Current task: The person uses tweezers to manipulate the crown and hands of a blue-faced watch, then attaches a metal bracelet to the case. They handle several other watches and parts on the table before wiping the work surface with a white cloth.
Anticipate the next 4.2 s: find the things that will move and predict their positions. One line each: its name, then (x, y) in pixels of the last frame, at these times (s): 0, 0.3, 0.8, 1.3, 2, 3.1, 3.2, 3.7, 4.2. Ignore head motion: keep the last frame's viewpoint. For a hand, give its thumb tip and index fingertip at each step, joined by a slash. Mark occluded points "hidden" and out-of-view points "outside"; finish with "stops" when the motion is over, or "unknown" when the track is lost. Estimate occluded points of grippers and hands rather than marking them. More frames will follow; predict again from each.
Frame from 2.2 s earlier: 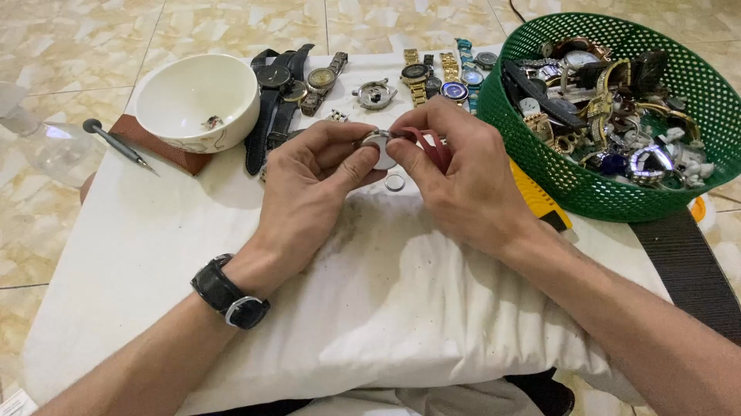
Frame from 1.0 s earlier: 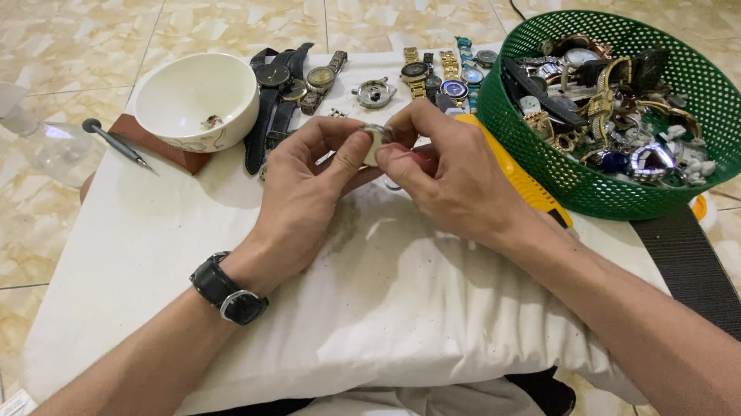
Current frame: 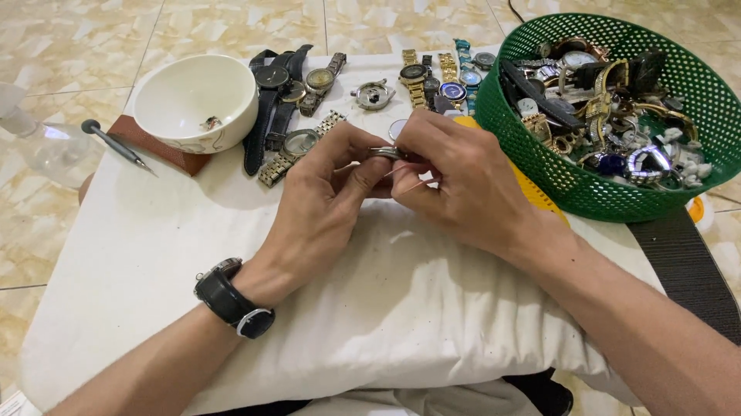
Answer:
left hand: (382, 167)/(386, 154) (382, 169)/(384, 157) (383, 160)/(383, 141) (386, 170)/(386, 158) (383, 168)/(385, 136) (389, 171)/(391, 152) (390, 172)/(390, 157) (377, 154)/(381, 134) (388, 170)/(390, 154)
right hand: (407, 173)/(398, 157) (403, 170)/(401, 165) (406, 159)/(403, 148) (409, 173)/(413, 173) (413, 168)/(407, 160) (409, 168)/(405, 163) (408, 172)/(406, 165) (408, 158)/(406, 146) (405, 171)/(405, 161)

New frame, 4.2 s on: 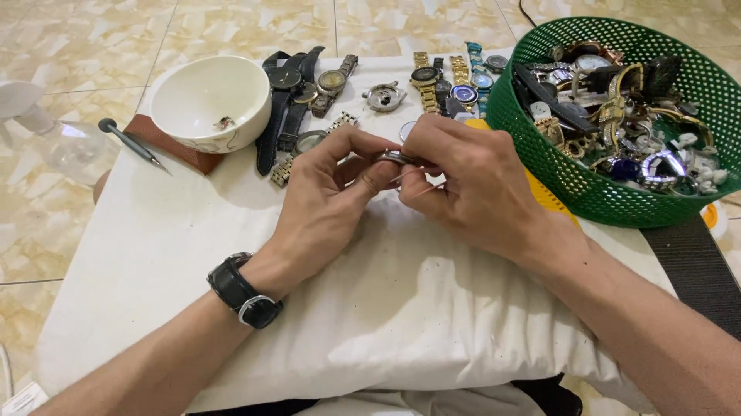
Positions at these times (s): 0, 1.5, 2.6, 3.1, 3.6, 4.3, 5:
blue-faced watch case: (397, 158) (384, 139) (388, 151) (388, 150) (375, 141) (381, 146) (389, 155)
pink tweezers: (424, 172) (439, 171) (435, 172) (436, 172) (409, 195) stops
left hand: (394, 172)/(396, 155) (387, 167)/(366, 102) (367, 148)/(386, 108) (366, 147)/(385, 108) (363, 144)/(366, 98) (365, 145)/(375, 111) (373, 154)/(380, 133)
right hand: (411, 173)/(412, 163) (406, 163)/(419, 149) (388, 181)/(394, 124) (385, 180)/(393, 123) (388, 203)/(412, 128) (372, 169)/(406, 147) (379, 173)/(408, 150)

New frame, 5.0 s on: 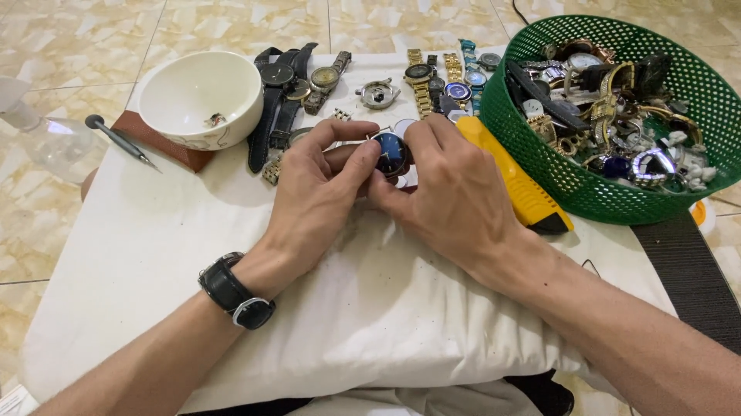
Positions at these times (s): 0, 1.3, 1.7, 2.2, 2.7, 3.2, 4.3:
left hand: (373, 151)/(380, 130) (363, 140)/(380, 116) (363, 137)/(377, 112) (397, 189)/(387, 106) (403, 190)/(397, 115) (402, 186)/(393, 116) (399, 184)/(388, 113)
right hand: (379, 171)/(408, 147) (375, 174)/(405, 158) (405, 147)/(402, 142) (418, 147)/(422, 130) (424, 163)/(425, 122) (423, 160)/(421, 121) (420, 157)/(417, 130)

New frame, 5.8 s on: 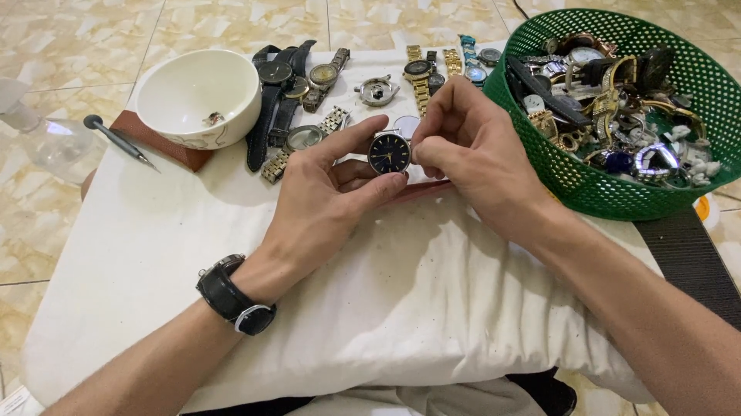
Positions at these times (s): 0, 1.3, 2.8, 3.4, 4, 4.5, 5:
blue-faced watch case: (389, 154) (340, 116) (367, 127) (369, 134) (367, 141) (364, 154) (363, 165)
pink tweezers: (416, 188) (416, 178) (431, 128) (430, 128) (415, 136) (410, 141) (402, 156)
left hand: (397, 187)/(389, 120) (367, 134)/(346, 103) (380, 144)/(387, 108) (386, 153)/(382, 115) (387, 161)/(378, 120) (391, 171)/(378, 131) (391, 179)/(374, 143)
right hand: (420, 152)/(428, 132) (399, 185)/(404, 179) (411, 135)/(402, 110) (412, 139)/(401, 115) (413, 144)/(396, 121) (412, 151)/(397, 128) (408, 169)/(392, 150)

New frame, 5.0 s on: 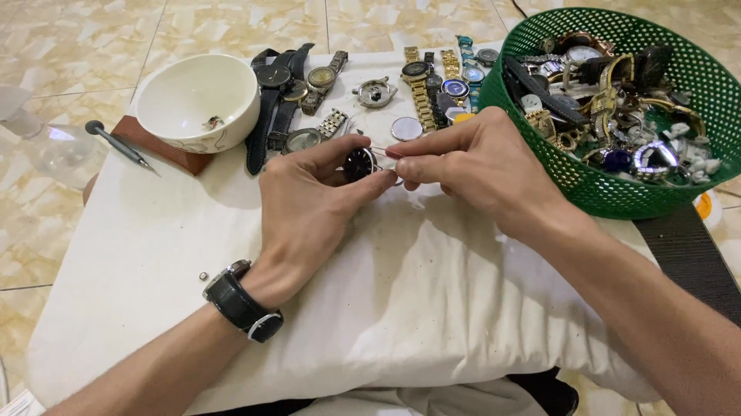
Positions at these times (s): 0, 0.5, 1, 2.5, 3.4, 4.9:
blue-faced watch case: (360, 165) (360, 166) (359, 166) (361, 157) (372, 162) (375, 166)
pink tweezers: (398, 156) (398, 156) (397, 156) (409, 143) (401, 141) (401, 141)
left hand: (388, 179)/(371, 144) (385, 178)/(369, 146) (388, 177)/(365, 144) (390, 182)/(344, 121) (394, 192)/(356, 115) (396, 198)/(366, 113)
right hand: (405, 169)/(389, 151) (401, 171)/(391, 150) (400, 173)/(392, 147) (411, 165)/(401, 135) (400, 152)/(393, 166) (404, 153)/(397, 165)

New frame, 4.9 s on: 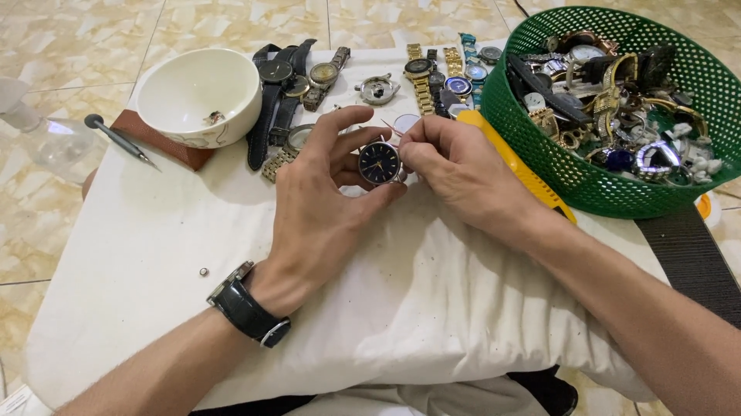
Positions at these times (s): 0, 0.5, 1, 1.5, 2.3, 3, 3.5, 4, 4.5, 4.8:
left hand: (399, 195)/(370, 109) (398, 196)/(372, 110) (398, 195)/(372, 107) (399, 194)/(370, 108) (397, 194)/(368, 107) (380, 166)/(406, 121) (382, 181)/(391, 98) (396, 183)/(362, 98) (393, 184)/(362, 93) (390, 187)/(363, 95)

